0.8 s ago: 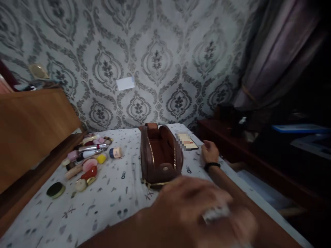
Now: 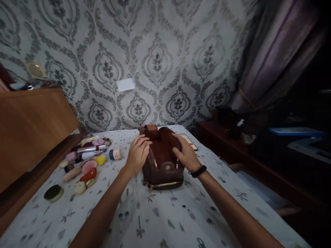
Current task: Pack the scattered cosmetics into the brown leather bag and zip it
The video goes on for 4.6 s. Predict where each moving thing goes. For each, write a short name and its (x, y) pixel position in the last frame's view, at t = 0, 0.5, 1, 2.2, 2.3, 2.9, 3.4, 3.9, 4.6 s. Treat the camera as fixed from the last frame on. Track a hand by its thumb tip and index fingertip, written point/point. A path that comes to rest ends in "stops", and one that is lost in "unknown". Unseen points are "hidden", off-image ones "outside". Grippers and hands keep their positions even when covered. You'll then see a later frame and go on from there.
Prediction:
powder jar with navy lid: (115, 154) (116, 154) (116, 153) (122, 147) stops
silver tube with red band: (93, 149) (93, 149) (93, 149) (93, 149) (93, 149) (97, 146) (105, 139) (106, 137) (101, 136)
left hand: (147, 145)/(152, 143) (122, 155)/(118, 143) (118, 157)/(114, 151) (122, 162)/(122, 152) (121, 161)/(122, 152) (103, 151)/(102, 143) (114, 146)/(116, 140) (113, 147)/(117, 144) (109, 136)/(111, 135)
right hand: (173, 148)/(170, 134) (143, 184)/(129, 181) (123, 180)/(117, 179) stops

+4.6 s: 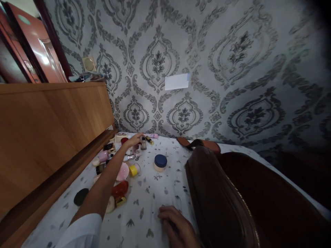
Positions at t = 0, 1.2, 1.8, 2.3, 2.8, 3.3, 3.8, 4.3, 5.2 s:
round pink compact: (123, 172) (123, 172) (123, 172) (122, 171) (141, 196) stops
pink makeup sponge: (103, 156) (103, 156) (103, 156) (103, 156) (103, 156) (102, 154) (103, 155) (86, 157) (86, 177)
left hand: (142, 141)/(144, 140) (128, 147)/(127, 144) (128, 163)/(129, 160) (122, 172)/(128, 166) (146, 203)/(153, 195) (106, 157)/(108, 150) (104, 160)/(103, 153) (86, 164)/(87, 148) (91, 162)/(92, 160)

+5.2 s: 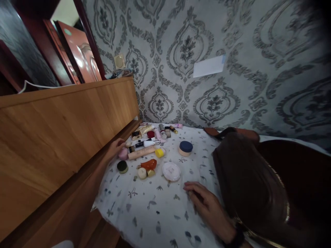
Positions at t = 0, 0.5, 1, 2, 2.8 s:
square gold compact with black label: (136, 134) hidden hidden (184, 167) (198, 195)
right hand: (189, 191)/(183, 191) (190, 190)/(184, 190) (189, 190)/(183, 191) (199, 191)/(187, 181) (202, 193)/(192, 186)

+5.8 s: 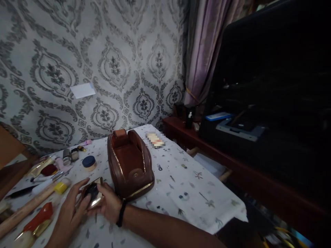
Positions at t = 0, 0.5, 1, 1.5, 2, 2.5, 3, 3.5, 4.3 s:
square gold compact with black label: (92, 194) (92, 195) (93, 195) (93, 194) (91, 189) (92, 193) (85, 193) (90, 156) (120, 148)
left hand: (87, 195)/(88, 182) (98, 200)/(91, 182) (98, 200)/(92, 182) (97, 202)/(92, 183) (71, 196)/(72, 187) (79, 200)/(74, 189) (86, 202)/(83, 183) (101, 167)/(77, 145) (125, 159)/(107, 134)
right hand: (95, 184)/(92, 187) (94, 184)/(93, 184) (94, 186)/(94, 184) (93, 187)/(94, 184) (92, 185)/(95, 185) (95, 181)/(95, 186) (93, 180)/(88, 184) (96, 166)/(97, 135) (128, 161)/(115, 130)

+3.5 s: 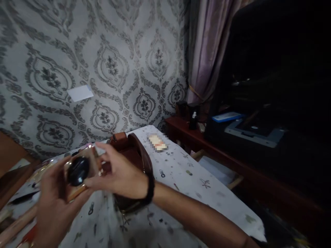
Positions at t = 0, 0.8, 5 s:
square gold compact with black label: (81, 171) (114, 159) (123, 154)
left hand: (95, 181)/(69, 157) (122, 171)/(101, 144) outside
right hand: (84, 186)/(90, 146) (125, 174)/(109, 140) (118, 152)/(119, 150)

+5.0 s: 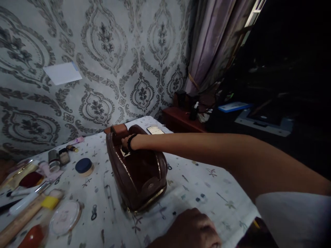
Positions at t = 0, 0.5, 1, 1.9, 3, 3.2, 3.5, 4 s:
round pink compact: (65, 217) (65, 217) (65, 217) (70, 213) (73, 230) (81, 227) (82, 232) (86, 236)
left hand: outside/(217, 246) outside/(217, 247) outside (78, 212)/(69, 200) (57, 235)/(74, 202) (84, 243)/(80, 204) (96, 240)/(84, 207) (102, 238)/(88, 209)
right hand: (120, 148)/(121, 145) (129, 183)/(128, 183) outside/(99, 241) (101, 243)/(96, 237) outside/(92, 223) outside/(90, 223) outside/(93, 219) outside/(89, 234)

